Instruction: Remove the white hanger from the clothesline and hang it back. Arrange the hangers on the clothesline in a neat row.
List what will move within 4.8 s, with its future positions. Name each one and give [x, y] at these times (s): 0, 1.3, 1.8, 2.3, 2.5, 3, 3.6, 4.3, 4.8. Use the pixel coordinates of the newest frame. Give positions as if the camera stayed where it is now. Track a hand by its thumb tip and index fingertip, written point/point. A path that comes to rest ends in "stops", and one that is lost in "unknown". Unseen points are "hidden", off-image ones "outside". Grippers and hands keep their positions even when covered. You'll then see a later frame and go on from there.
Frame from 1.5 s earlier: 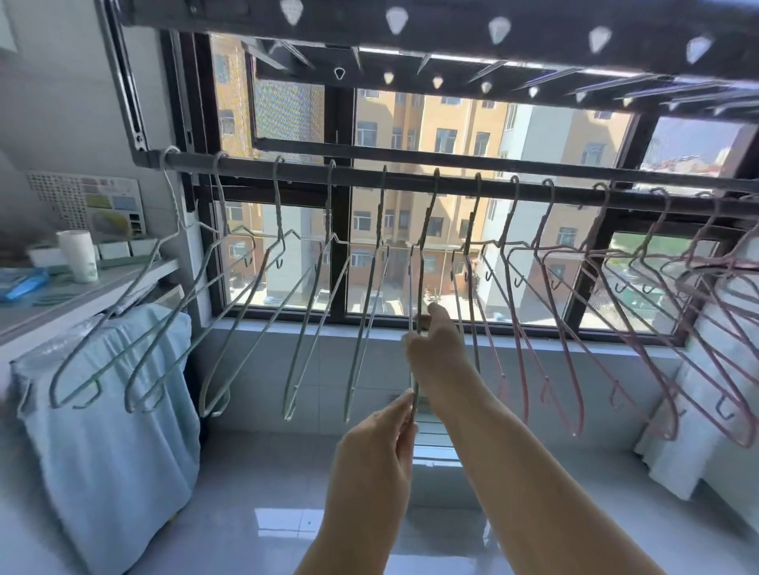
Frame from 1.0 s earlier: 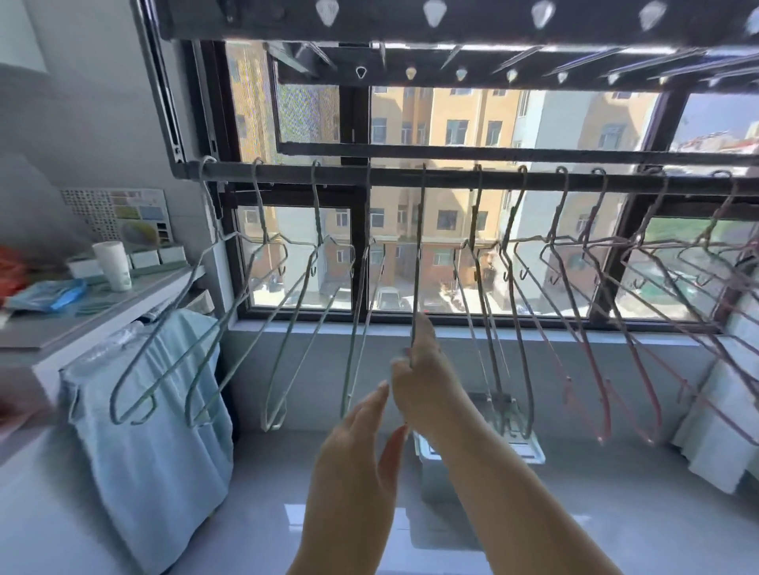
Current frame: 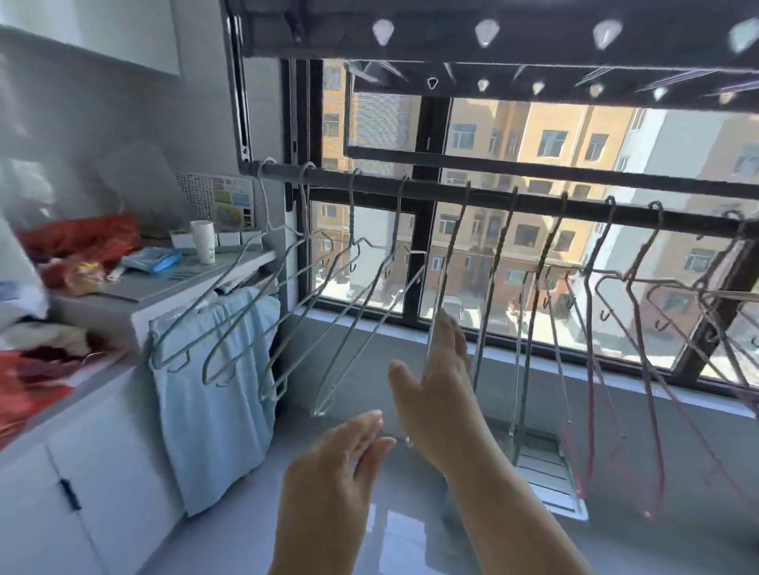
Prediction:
green wire hanger: [282, 296] [282, 296] [282, 296] [282, 296] [282, 296] [282, 296] [280, 288] [283, 295] [263, 307]
green wire hanger: [328, 311] [328, 311] [328, 311] [319, 298] stops
green wire hanger: [374, 322] [389, 317] [366, 323] stops
green wire hanger: [441, 314] [438, 339] stops
left hand: [399, 437]/[388, 414] [368, 411]/[376, 393] [283, 418]/[292, 362] [276, 378]/[287, 355] [291, 378]/[300, 348] [265, 383]/[267, 347] [227, 369]/[237, 340] [236, 378]/[248, 339] [261, 384]/[238, 333]
right hand: [392, 359]/[435, 304] [370, 353]/[382, 323] [313, 296]/[334, 253] [295, 323]/[293, 305] [303, 327]/[313, 296] [307, 302]/[339, 267] [245, 335]/[259, 291] [254, 336]/[270, 289] [287, 323]/[307, 278]

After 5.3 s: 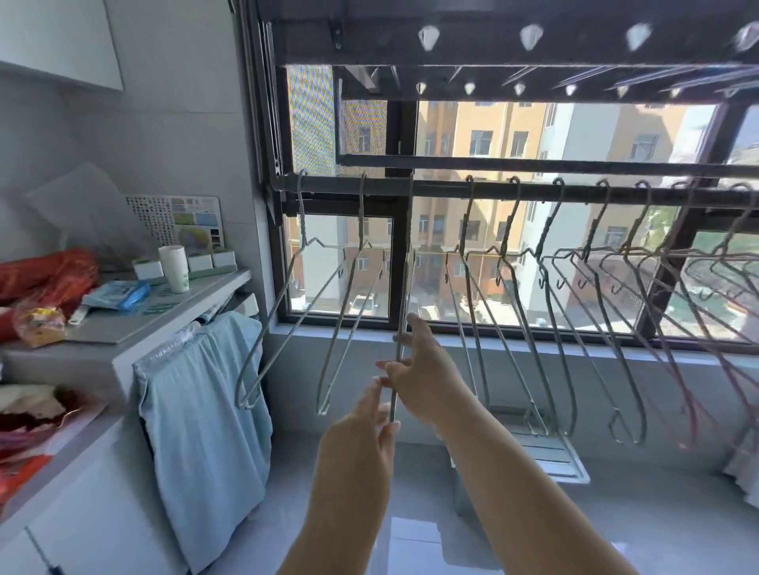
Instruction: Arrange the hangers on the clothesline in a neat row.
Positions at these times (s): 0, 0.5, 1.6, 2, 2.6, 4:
left hand: [402, 419]/[388, 366] [416, 422]/[392, 361] [415, 432]/[388, 367] [421, 430]/[373, 360] [482, 427]/[488, 410] [559, 433]/[533, 378]
right hand: [386, 367]/[396, 313] [398, 369]/[401, 332] [393, 376]/[397, 325] [446, 333]/[453, 291] [460, 367]/[467, 317] [526, 368]/[522, 330]

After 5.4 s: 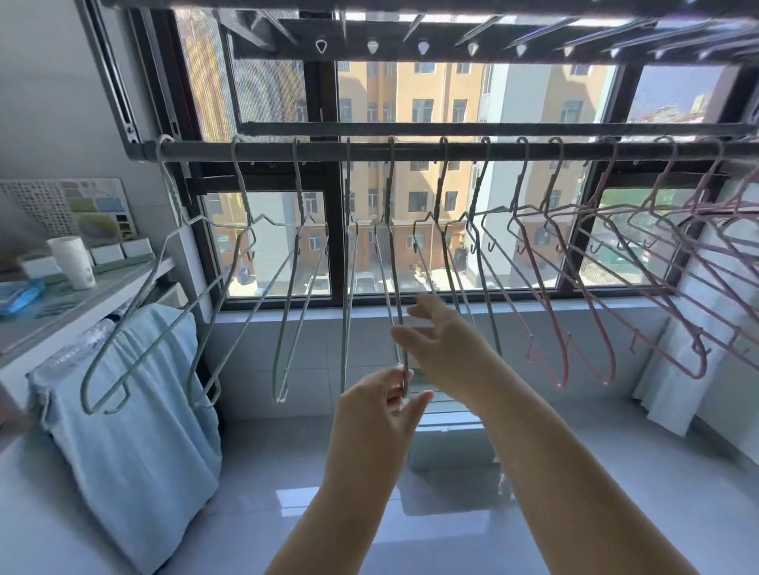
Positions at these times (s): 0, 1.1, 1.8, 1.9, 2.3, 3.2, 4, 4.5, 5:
green wire hanger: [444, 290] [456, 292] [445, 294] [443, 295] [454, 295] [488, 295] stops
green wire hanger: [478, 290] [478, 290] [478, 290] [478, 290] [478, 290] [510, 289] [497, 287] [525, 285] [558, 286]
left hand: [439, 390]/[424, 372] [479, 373]/[472, 346] [473, 372]/[463, 347] [469, 370]/[462, 346] [479, 375]/[469, 354] [548, 383]/[547, 346] [515, 382]/[509, 336] [531, 382]/[544, 336] [560, 382]/[555, 335]
right hand: [389, 329]/[403, 297] [452, 338]/[451, 296] [442, 340]/[434, 303] [440, 337]/[435, 298] [446, 328]/[446, 308] [499, 347]/[501, 288] [484, 336]/[481, 287] [497, 334]/[499, 284] [520, 333]/[518, 285]

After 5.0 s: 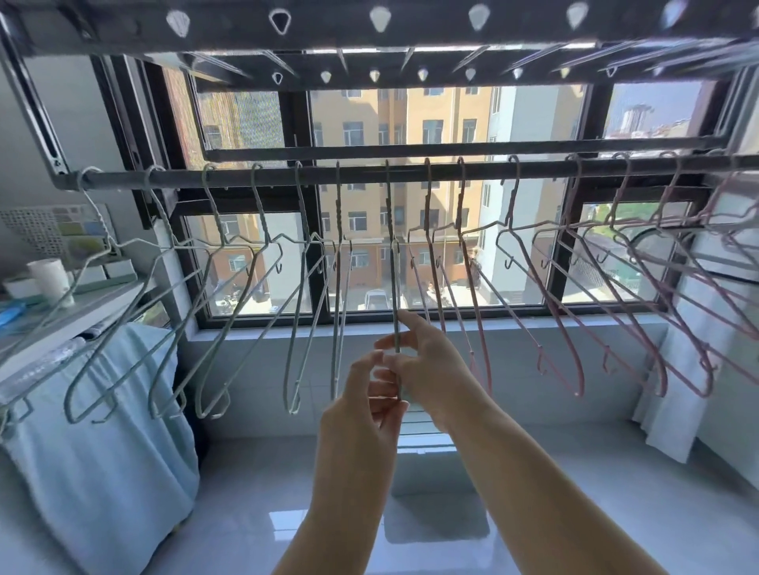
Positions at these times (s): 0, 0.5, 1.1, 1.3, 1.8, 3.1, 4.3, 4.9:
pink wire hanger: [434, 299] [434, 299] [414, 305] [418, 305] [430, 307] [413, 311] stops
pink wire hanger: [470, 306] [470, 306] [451, 298] [460, 296] [479, 297] [492, 294] [554, 294] [581, 300]
pink wire hanger: [534, 305] [534, 305] [534, 305] [534, 305] [534, 305] [503, 290] [536, 292] [525, 302]
left hand: [409, 403]/[398, 355] [412, 417]/[382, 363] [447, 393]/[437, 336] [445, 390]/[444, 340] [460, 394]/[460, 346] [531, 367]/[483, 308] [573, 364]/[544, 315] [609, 343]/[549, 302]
right hand: [379, 353]/[391, 304] [408, 331]/[417, 284] [442, 318]/[454, 298] [468, 301]/[464, 289] [487, 301]/[481, 287] [537, 308]/[519, 316] [578, 311]/[560, 307] [638, 309]/[639, 271]

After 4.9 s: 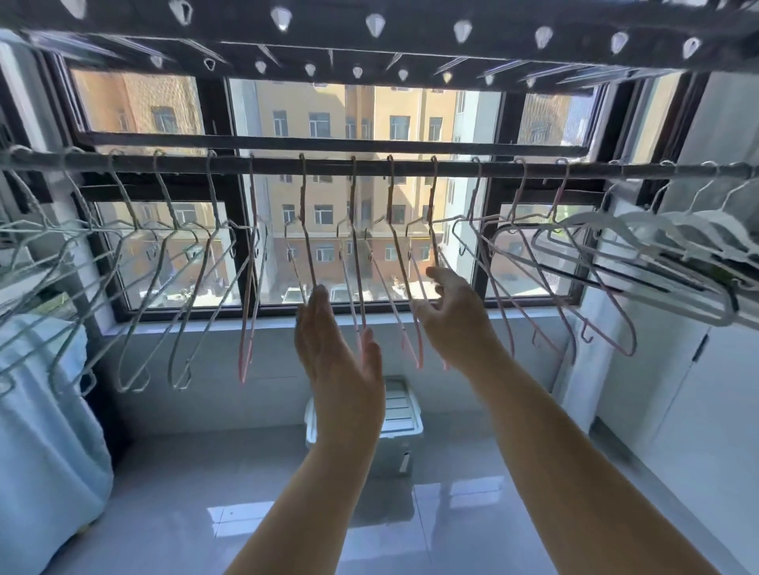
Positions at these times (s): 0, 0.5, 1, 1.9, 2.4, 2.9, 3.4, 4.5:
pink wire hanger: [311, 285] [331, 294] stops
pink wire hanger: [398, 290] [413, 281] [427, 284] [412, 291] stops
pink wire hanger: [439, 285] [452, 282] [452, 282] [439, 291] [451, 283] [463, 282] [461, 287] [461, 291]
pink wire hanger: [482, 288] [482, 288] [482, 288] [482, 288] [482, 288] [482, 288] [482, 288] [506, 285]
left hand: [366, 324]/[322, 288] [440, 355]/[437, 337] [455, 351]/[456, 330] [477, 365]/[457, 322] [484, 355]/[486, 341] [494, 354]/[496, 339] [515, 369]/[498, 345] [548, 360]/[537, 331]
right hand: [413, 296]/[426, 263] [422, 304]/[410, 285] [433, 300]/[417, 285] [448, 294]/[451, 274] [462, 304]/[447, 284] [472, 297]/[460, 281] [480, 305]/[475, 274] [520, 293]/[505, 279]

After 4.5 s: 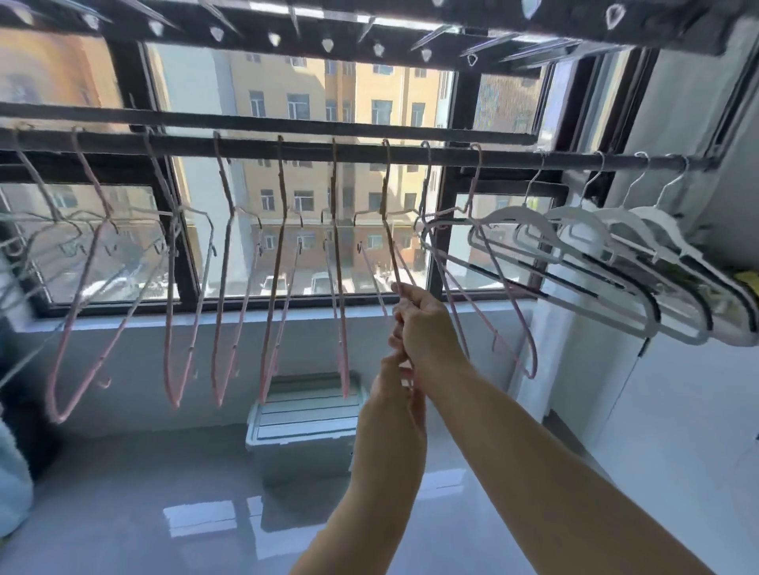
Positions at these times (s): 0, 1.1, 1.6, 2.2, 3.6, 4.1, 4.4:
pink wire hanger: [436, 287] [439, 288] [445, 286] [463, 298] [455, 280] [466, 282] [479, 279]
left hand: [420, 383]/[411, 349] [475, 378]/[466, 344] [488, 374]/[481, 344] [512, 383]/[486, 340] [476, 337]/[459, 307] [498, 344]/[480, 305] [515, 345]/[496, 300]
right hand: [400, 301]/[388, 284] [444, 309]/[433, 300] [453, 309]/[442, 307] [514, 282]/[516, 246] [454, 281]/[445, 255] [461, 302]/[450, 271] [474, 300]/[463, 268]

